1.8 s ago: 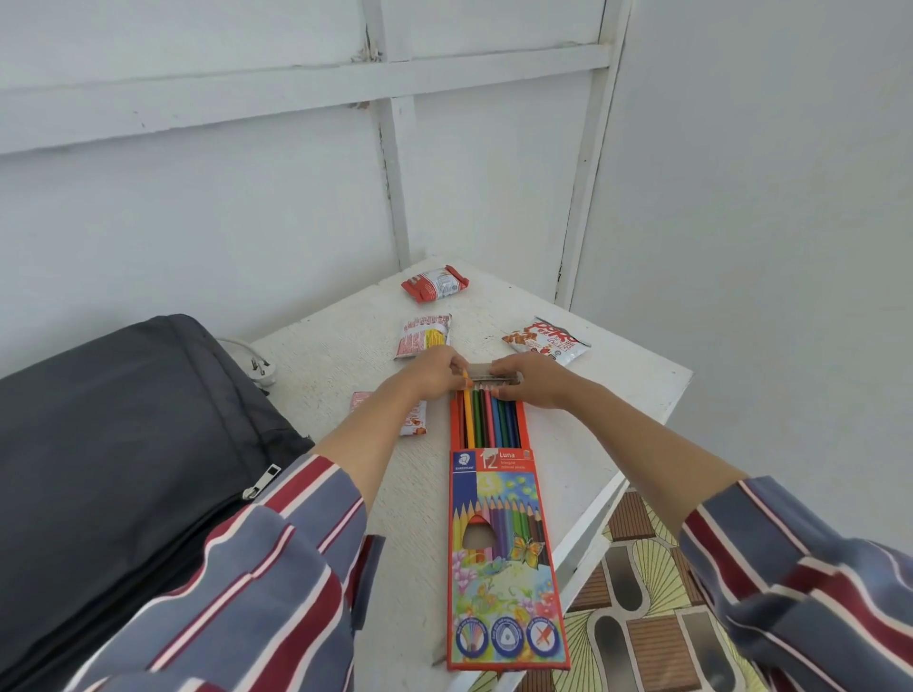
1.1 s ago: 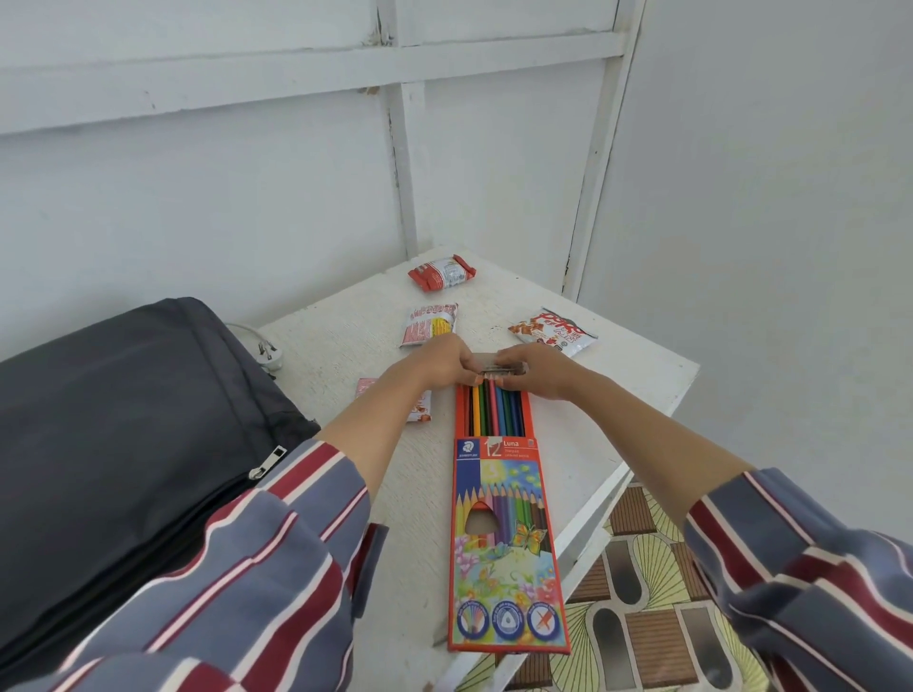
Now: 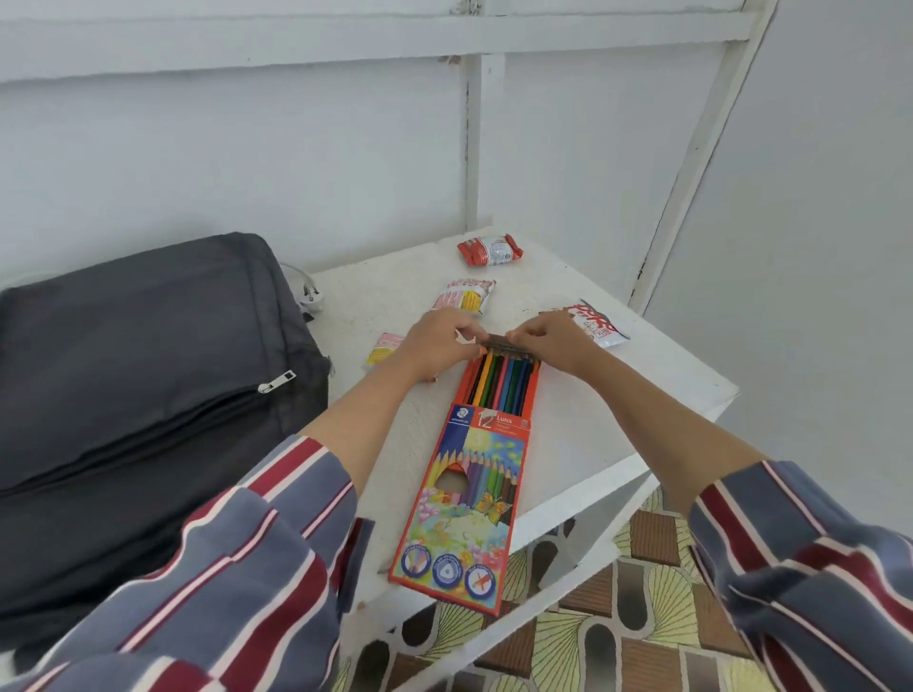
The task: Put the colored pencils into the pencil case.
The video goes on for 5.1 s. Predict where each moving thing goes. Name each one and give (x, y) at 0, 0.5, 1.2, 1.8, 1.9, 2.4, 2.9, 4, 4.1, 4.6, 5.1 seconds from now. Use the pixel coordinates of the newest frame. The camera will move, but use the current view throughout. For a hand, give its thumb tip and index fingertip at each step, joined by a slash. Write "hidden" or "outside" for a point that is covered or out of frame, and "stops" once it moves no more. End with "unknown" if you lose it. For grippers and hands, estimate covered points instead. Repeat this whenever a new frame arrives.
orange colored-pencil box: (468, 499) (449, 493) (407, 455) (402, 456) (403, 456) (400, 454) (404, 448) (422, 436) stops
left hand: (484, 349)/(489, 337) (509, 415)/(453, 372) (466, 456)/(448, 371) (477, 452)/(450, 368) (477, 453)/(450, 368) (470, 458)/(447, 372) (475, 455)/(457, 371) (485, 451)/(465, 369) (485, 451)/(466, 369) (488, 445)/(469, 362) (481, 469)/(466, 360)
right hand: (509, 333)/(514, 354) (515, 364)/(499, 351) (541, 362)/(516, 351) (525, 375)/(499, 347) (521, 377)/(492, 350) (529, 384)/(517, 314) (523, 387)/(511, 349) (500, 401)/(480, 373) (496, 402)/(477, 374) (502, 396)/(475, 368) (497, 400)/(479, 362)

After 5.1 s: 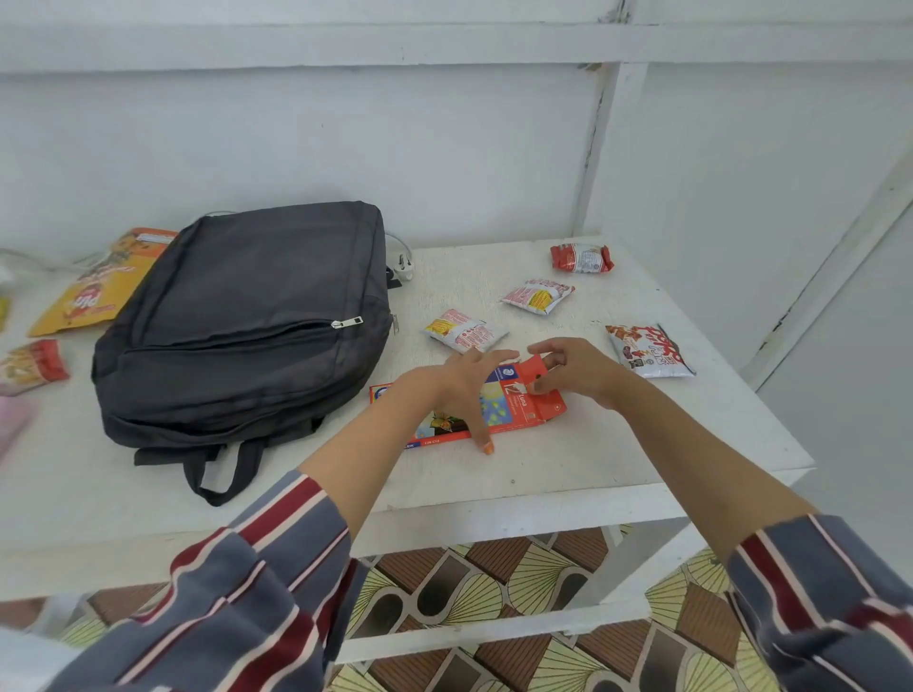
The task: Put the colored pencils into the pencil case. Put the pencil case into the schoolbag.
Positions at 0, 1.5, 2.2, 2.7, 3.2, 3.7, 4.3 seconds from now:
black backpack: (250, 328) (250, 328) (249, 332) (271, 334) stops
left hand: (493, 448)/(513, 349) (278, 417)/(300, 351) (202, 286)/(190, 253) (225, 309)/(244, 246) (220, 260)/(225, 192) (236, 288)/(251, 245) (236, 277)/(261, 237)
right hand: (530, 393)/(528, 356) (385, 363)/(374, 318) (283, 261)/(304, 280) (273, 221)/(289, 204) (266, 253)/(260, 234) (270, 240)/(260, 218) (286, 257)/(270, 233)

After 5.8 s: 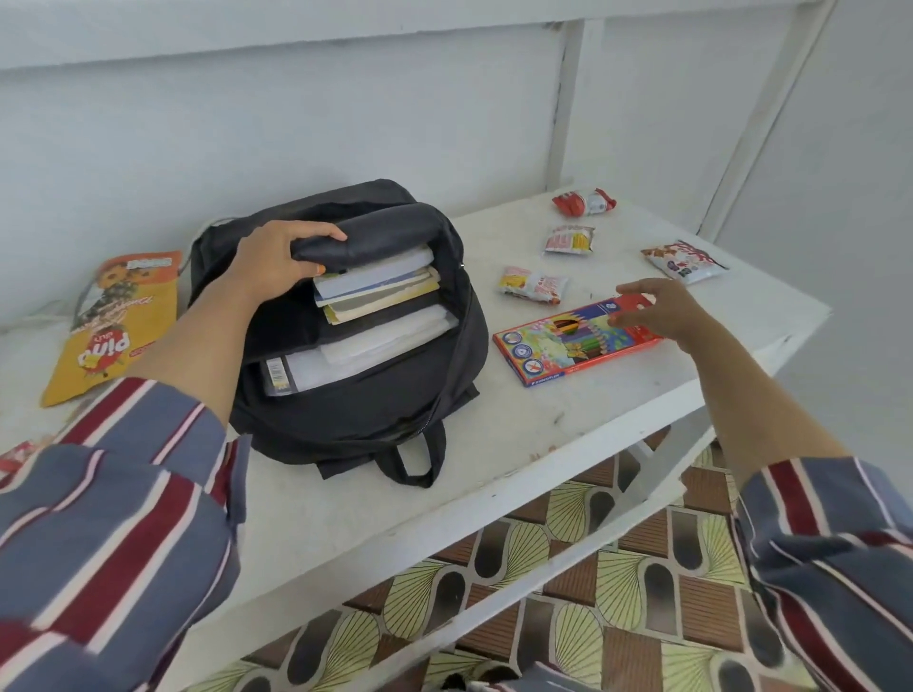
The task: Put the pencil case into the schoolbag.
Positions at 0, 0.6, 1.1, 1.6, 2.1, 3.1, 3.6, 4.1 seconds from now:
orange colored-pencil box: (582, 337) (587, 340) (606, 278) (412, 285) (393, 274) (394, 257) stops
black backpack: (349, 325) (347, 326) (356, 326) (387, 328) (387, 329) (396, 334) stops
left hand: (320, 271)/(344, 238) (325, 274)/(347, 241) (312, 270)/(340, 247) (308, 242)/(344, 226) (307, 239)/(346, 221) (308, 246)/(347, 227) stops
right hand: (609, 322)/(616, 293) (619, 336)/(615, 302) (671, 268)/(647, 235) (458, 289)/(464, 266) (418, 282)/(445, 268) (363, 274)/(393, 251) stops

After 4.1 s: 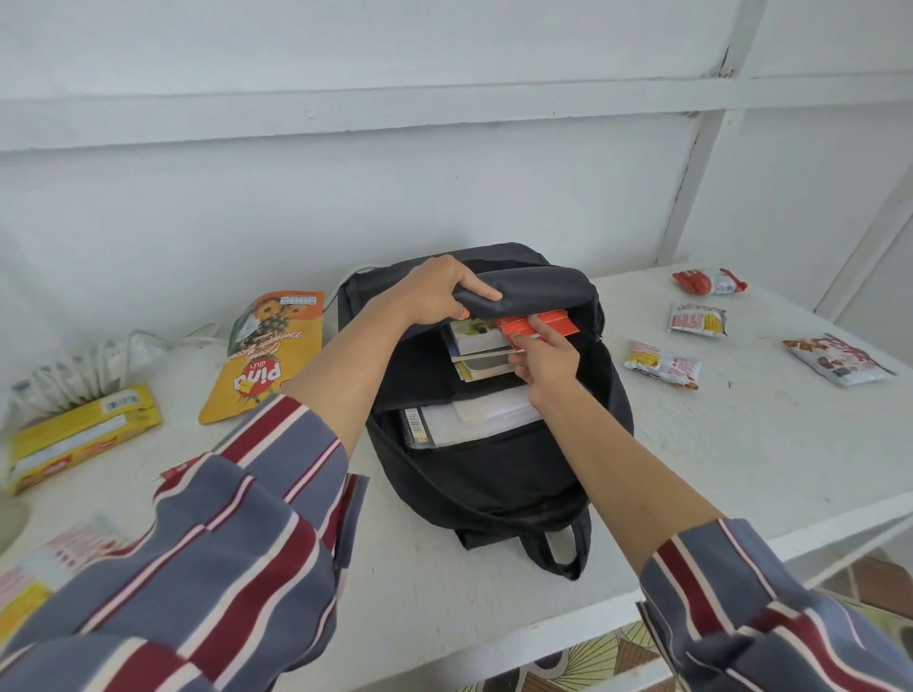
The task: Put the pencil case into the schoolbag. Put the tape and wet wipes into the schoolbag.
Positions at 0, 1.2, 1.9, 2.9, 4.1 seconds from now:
orange colored-pencil box: (534, 322) (518, 341) hidden hidden (529, 340)
black backpack: (489, 388) (492, 383) (484, 357) stops
roll of clear tape: hidden outside outside outside (183, 415)
left hand: (462, 312)/(500, 292) (477, 345)/(505, 327) (375, 325)/(387, 308) outside (169, 462)/(161, 381)
right hand: (511, 335)/(528, 317) (549, 336)/(547, 327) (429, 308)/(416, 293) outside (201, 453)/(209, 376)

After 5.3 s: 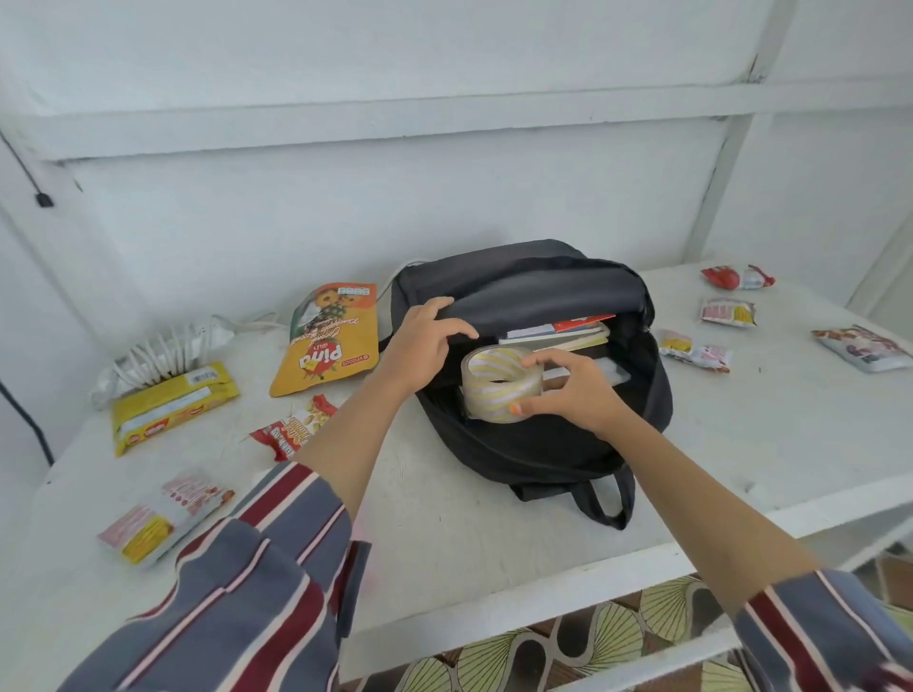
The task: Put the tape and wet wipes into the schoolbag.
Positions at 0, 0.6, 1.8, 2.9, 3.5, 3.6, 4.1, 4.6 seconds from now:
roll of clear tape: (502, 382) (473, 355) (466, 337) (465, 347) (465, 347) (465, 347) (465, 347) hidden
pink wet wipes pack: (347, 537) (347, 537) (347, 537) (347, 537) (333, 498) (330, 499) (330, 484) (444, 397)
left hand: (438, 334)/(472, 332) (435, 316)/(471, 307) (434, 313)/(469, 304) (434, 339)/(457, 328) (290, 490)/(295, 447) (287, 507)/(283, 468) (279, 530)/(287, 486) (421, 420)/(416, 386)
right hand: (513, 408)/(520, 368) (477, 377)/(514, 341) (476, 340)/(491, 335) (489, 363)/(485, 352) (332, 487)/(332, 453) (321, 504)/(323, 468) (324, 538)/(324, 483) (455, 440)/(454, 395)

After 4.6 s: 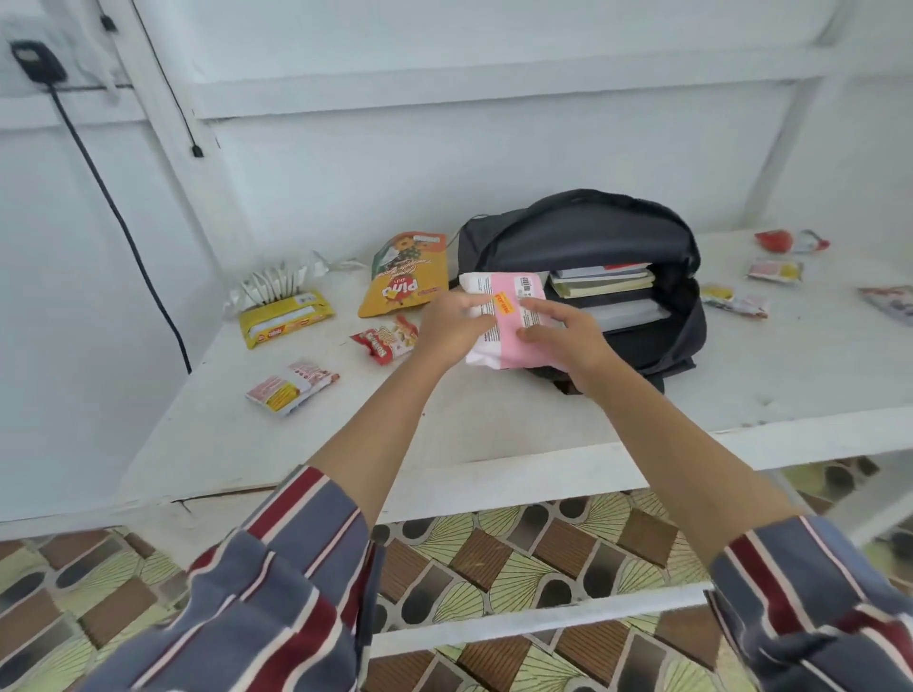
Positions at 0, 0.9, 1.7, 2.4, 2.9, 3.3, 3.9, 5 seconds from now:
pink wet wipes pack: (505, 318) (544, 309) (528, 291) (525, 286) (517, 284) (516, 281) (521, 276) (533, 280)
left hand: (492, 316)/(488, 294) (525, 276)/(542, 265) (517, 251)/(542, 242) (516, 247)/(539, 240) (513, 247)/(540, 239) (511, 246)/(538, 238) (512, 244)/(537, 235) (513, 260)/(529, 262)
right hand: (518, 334)/(518, 303) (544, 324)/(545, 290) (535, 307)/(535, 276) (537, 319)/(530, 309) (529, 301)/(525, 288) (528, 294)/(526, 281) (520, 295)/(521, 280) (531, 312)/(518, 304)

